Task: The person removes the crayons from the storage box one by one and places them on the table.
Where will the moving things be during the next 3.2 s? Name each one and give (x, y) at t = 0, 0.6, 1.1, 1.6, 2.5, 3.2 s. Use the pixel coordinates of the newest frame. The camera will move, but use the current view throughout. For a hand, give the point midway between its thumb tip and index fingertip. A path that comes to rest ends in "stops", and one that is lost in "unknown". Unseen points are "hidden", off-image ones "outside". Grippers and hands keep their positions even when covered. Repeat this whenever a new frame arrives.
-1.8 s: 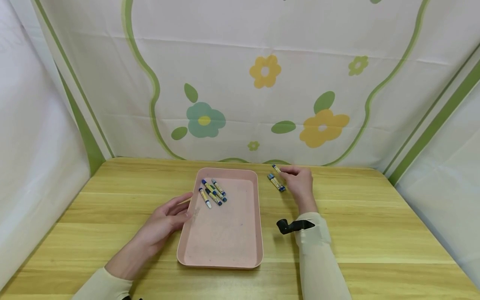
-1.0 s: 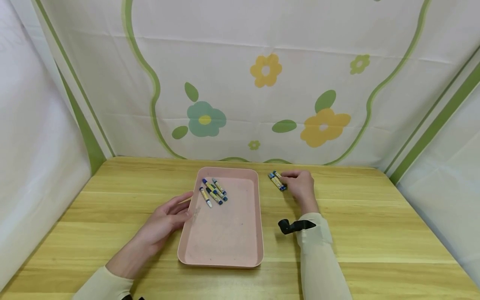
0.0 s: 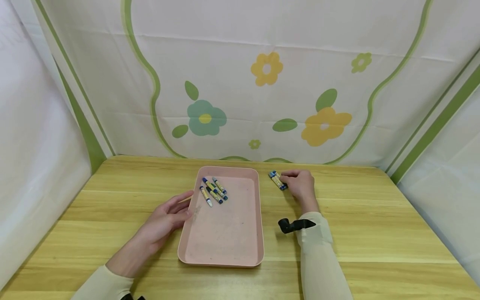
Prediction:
right hand: (281, 175) (281, 169) (277, 164) (275, 160) (258, 162) (248, 162)

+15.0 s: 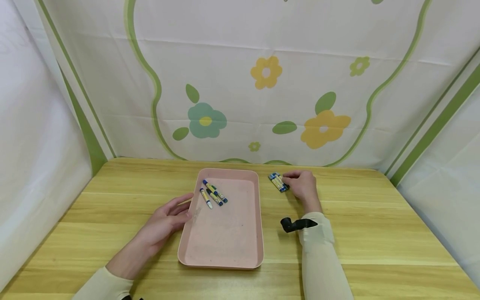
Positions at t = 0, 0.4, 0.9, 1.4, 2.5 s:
right hand: (284, 177) (283, 177) (282, 177) (281, 175) (266, 165)

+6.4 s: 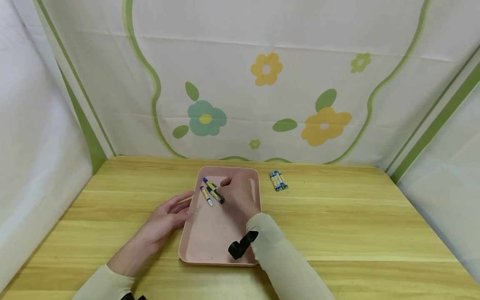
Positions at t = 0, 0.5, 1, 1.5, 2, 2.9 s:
green crayon with yellow wrapper: (218, 192) (217, 191) (218, 188) (215, 181) (214, 179) (217, 176)
right hand: (218, 190) (219, 192) (220, 193) (217, 186) (215, 184) (216, 178)

